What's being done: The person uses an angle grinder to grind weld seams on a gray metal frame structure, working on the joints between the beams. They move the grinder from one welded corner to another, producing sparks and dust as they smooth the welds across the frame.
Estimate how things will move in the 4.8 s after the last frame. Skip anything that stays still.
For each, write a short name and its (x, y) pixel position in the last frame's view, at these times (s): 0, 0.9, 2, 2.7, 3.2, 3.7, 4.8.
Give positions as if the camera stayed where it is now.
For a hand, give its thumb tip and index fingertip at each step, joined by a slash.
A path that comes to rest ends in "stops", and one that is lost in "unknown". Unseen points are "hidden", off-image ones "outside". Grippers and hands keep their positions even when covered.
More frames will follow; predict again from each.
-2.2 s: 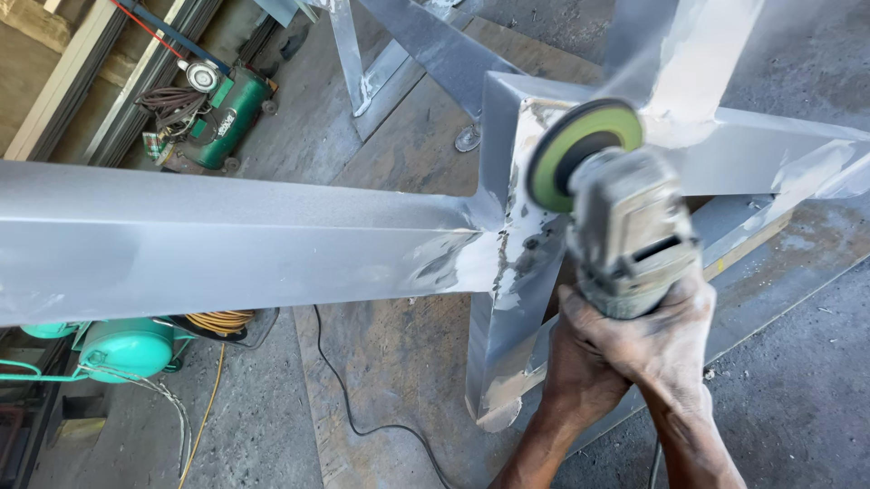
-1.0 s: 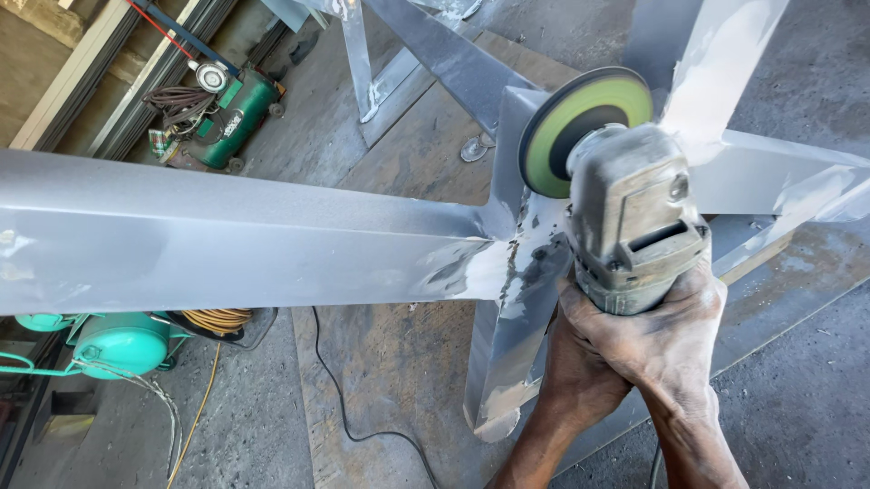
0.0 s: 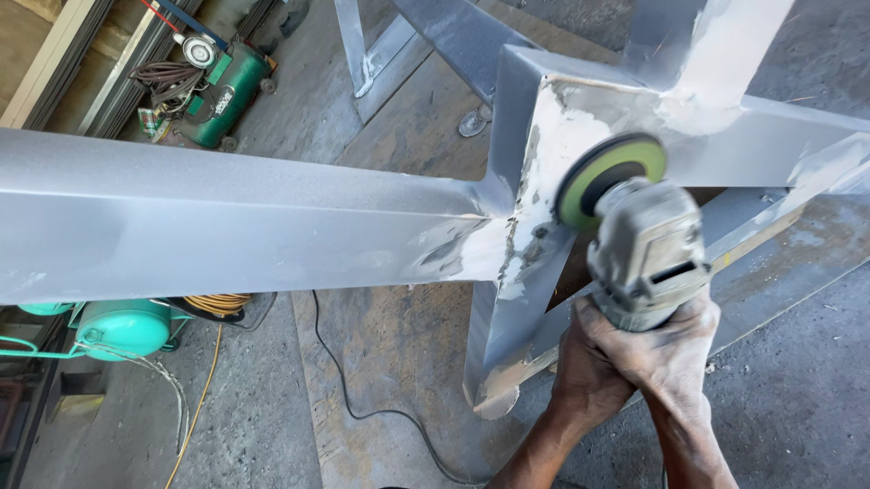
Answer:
gray angle grinder with green disc: (644, 249) (627, 284) (579, 331) (650, 251) (656, 188) (691, 158) (687, 222)
left hand: (665, 354)/(635, 307) (647, 369)/(625, 330) (642, 394)/(627, 360) (660, 354)/(629, 310) (685, 326)/(645, 272) (691, 329)/(629, 263) (676, 337)/(637, 295)
right hand: (586, 308)/(617, 271) (575, 335)/(604, 299) (564, 370)/(604, 316) (590, 310)/(631, 267) (593, 270)/(646, 220) (601, 244)/(665, 189) (615, 283)/(663, 242)

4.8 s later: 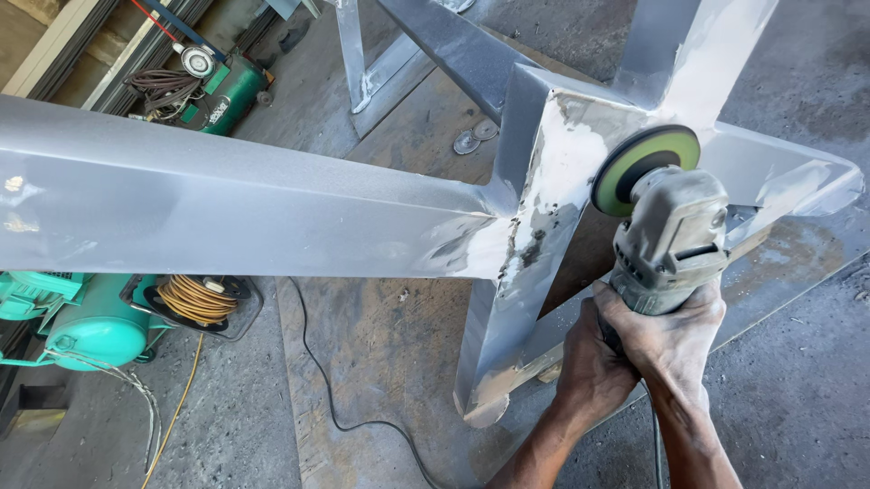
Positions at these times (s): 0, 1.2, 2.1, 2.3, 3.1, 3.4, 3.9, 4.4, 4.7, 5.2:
gray angle grinder with green disc: (666, 238) (608, 248) (603, 233) (570, 260) (595, 268) (573, 298) (597, 278) (647, 317) (636, 308) (625, 298)
left hand: (656, 346)/(621, 307) (637, 361)/(591, 310) (639, 354)/(583, 293) (636, 364)/(595, 293) (619, 373)/(580, 337) (570, 351)/(585, 336) (615, 374)/(584, 342) (659, 441)/(594, 347) (666, 436)/(586, 348) (665, 425)/(582, 345)
right hand: (602, 292)/(644, 255) (558, 314)/(597, 273) (552, 308)/(593, 255) (544, 323)/(576, 274) (550, 333)/(580, 295) (545, 353)/(578, 309) (558, 339)/(593, 296) (639, 382)/(608, 331) (650, 365)/(596, 321) (636, 350)/(590, 306)

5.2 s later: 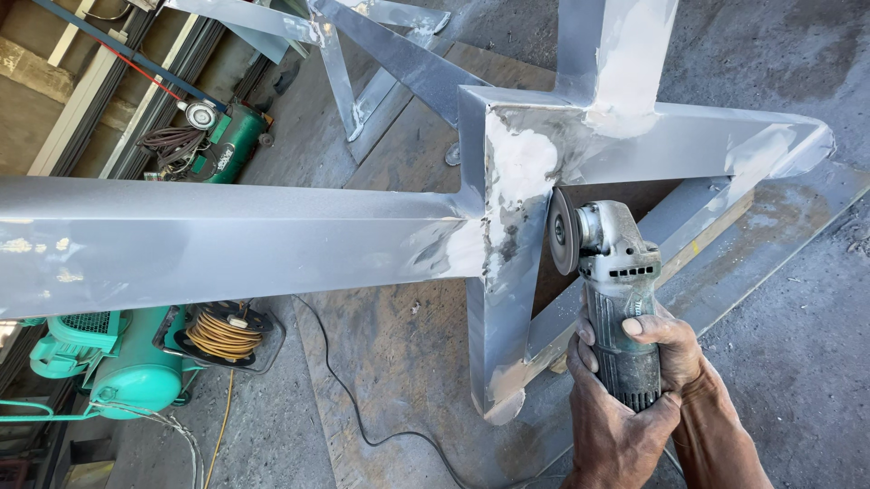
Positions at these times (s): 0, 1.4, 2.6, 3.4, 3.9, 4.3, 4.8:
gray angle grinder with green disc: (618, 278) (609, 277) (590, 268) (602, 239) (599, 214) (591, 213) (585, 217)
left hand: (674, 396)/(587, 330) (669, 395)/(590, 334) (636, 384)/(588, 314) (635, 364)/(590, 290) (628, 343)/(575, 276) (622, 347)/(565, 275) (621, 350)/(570, 280)
right hand: (631, 326)/(586, 291) (620, 324)/(582, 297) (554, 333)/(582, 292) (560, 296)/(600, 249) (547, 275)/(599, 227) (539, 278)/(594, 232) (534, 280)/(590, 237)

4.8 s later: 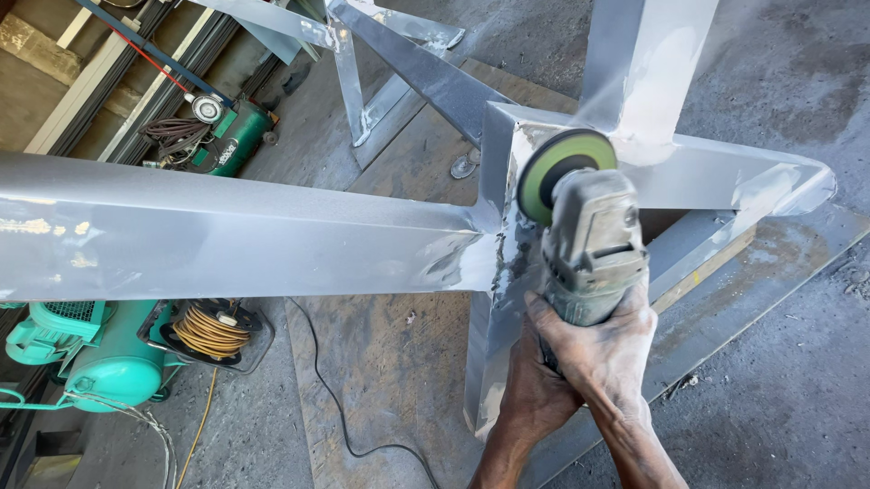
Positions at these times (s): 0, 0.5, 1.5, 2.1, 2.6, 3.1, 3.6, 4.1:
gray angle grinder with green disc: (591, 240) (588, 255) (601, 219) (610, 244) (599, 272) (637, 260) (555, 341) (598, 298)
left hand: (620, 376)/(571, 302) (622, 377)/(593, 319) (639, 358)/(583, 287) (637, 367)/(593, 300) (636, 366)/(601, 315) (642, 380)/(597, 317) (626, 395)/(595, 354) (645, 392)/(624, 359)
right hand: (538, 300)/(595, 261) (540, 308)/(601, 267) (549, 280)/(608, 236) (558, 301)/(617, 259) (554, 320)/(611, 281) (572, 314)/(627, 280) (542, 385)/(581, 332) (563, 359)/(601, 316)

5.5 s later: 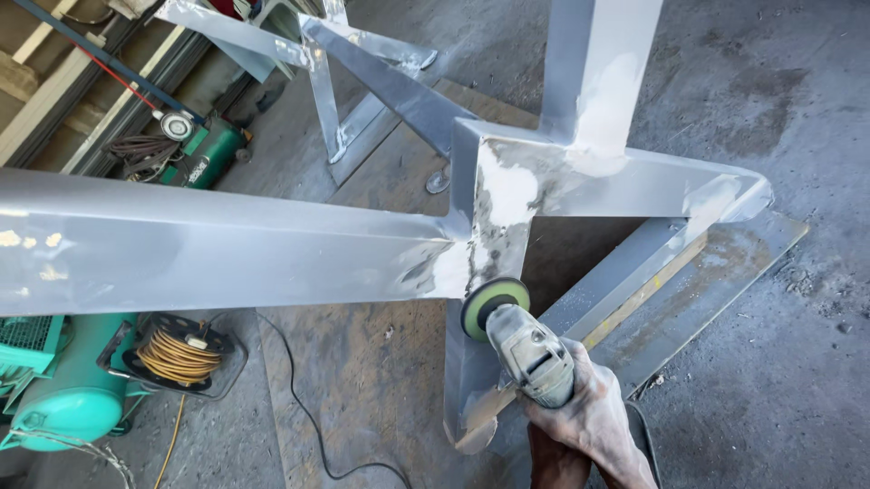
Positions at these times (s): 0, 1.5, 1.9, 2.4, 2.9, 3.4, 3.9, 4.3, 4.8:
gray angle grinder with green disc: (525, 349) (745, 233) (645, 280) (633, 271) (608, 271) (604, 269) (592, 273) (589, 276) (626, 275)
left hand: (557, 380)/(566, 361) (701, 362)/(660, 299) (643, 376)/(593, 315) (619, 386)/(564, 323) (613, 393)/(568, 332) (626, 389)/(568, 330) (632, 386)/(577, 331) (641, 382)/(593, 332) (646, 384)/(584, 335)
right hand: (523, 393)/(546, 341) (662, 293)/(700, 260) (587, 331)/(614, 304) (580, 309)/(615, 284) (554, 323)/(591, 291) (557, 322)/(600, 291) (549, 327)/(593, 290) (551, 334)/(594, 297) (576, 322)/(615, 295)

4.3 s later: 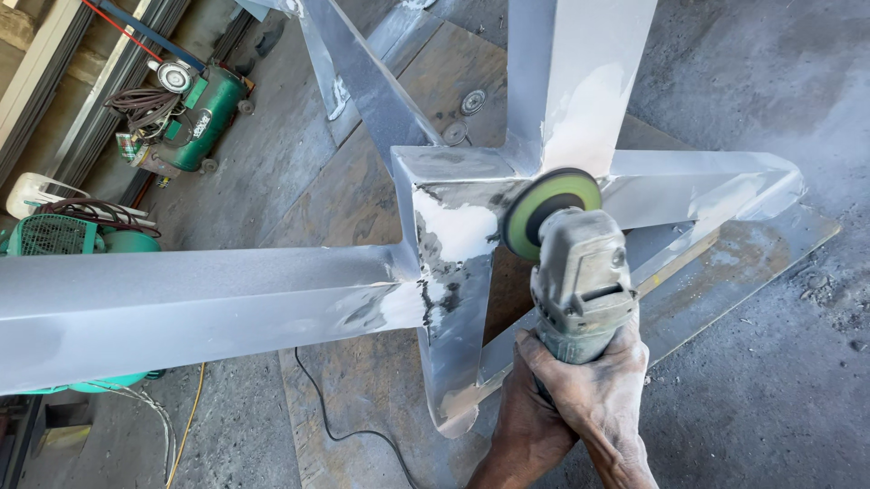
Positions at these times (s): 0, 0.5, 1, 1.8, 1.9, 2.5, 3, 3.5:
gray angle grinder with green disc: (579, 278) (621, 277) (637, 272) (601, 279) (614, 249) (640, 211) (643, 229) (645, 232)
left hand: (620, 398)/(580, 334) (628, 396)/(573, 333) (639, 406)/(575, 329) (647, 386)/(581, 328) (652, 379)/(582, 317) (674, 366)/(603, 303) (684, 378)/(612, 315) (688, 382)/(616, 314)
right hand: (531, 342)/(582, 301) (560, 328)/(607, 297) (576, 327)/(617, 302) (552, 340)/(592, 287) (561, 321)/(602, 270) (583, 290)/(621, 244) (590, 308)/(624, 257) (593, 308)/(629, 260)

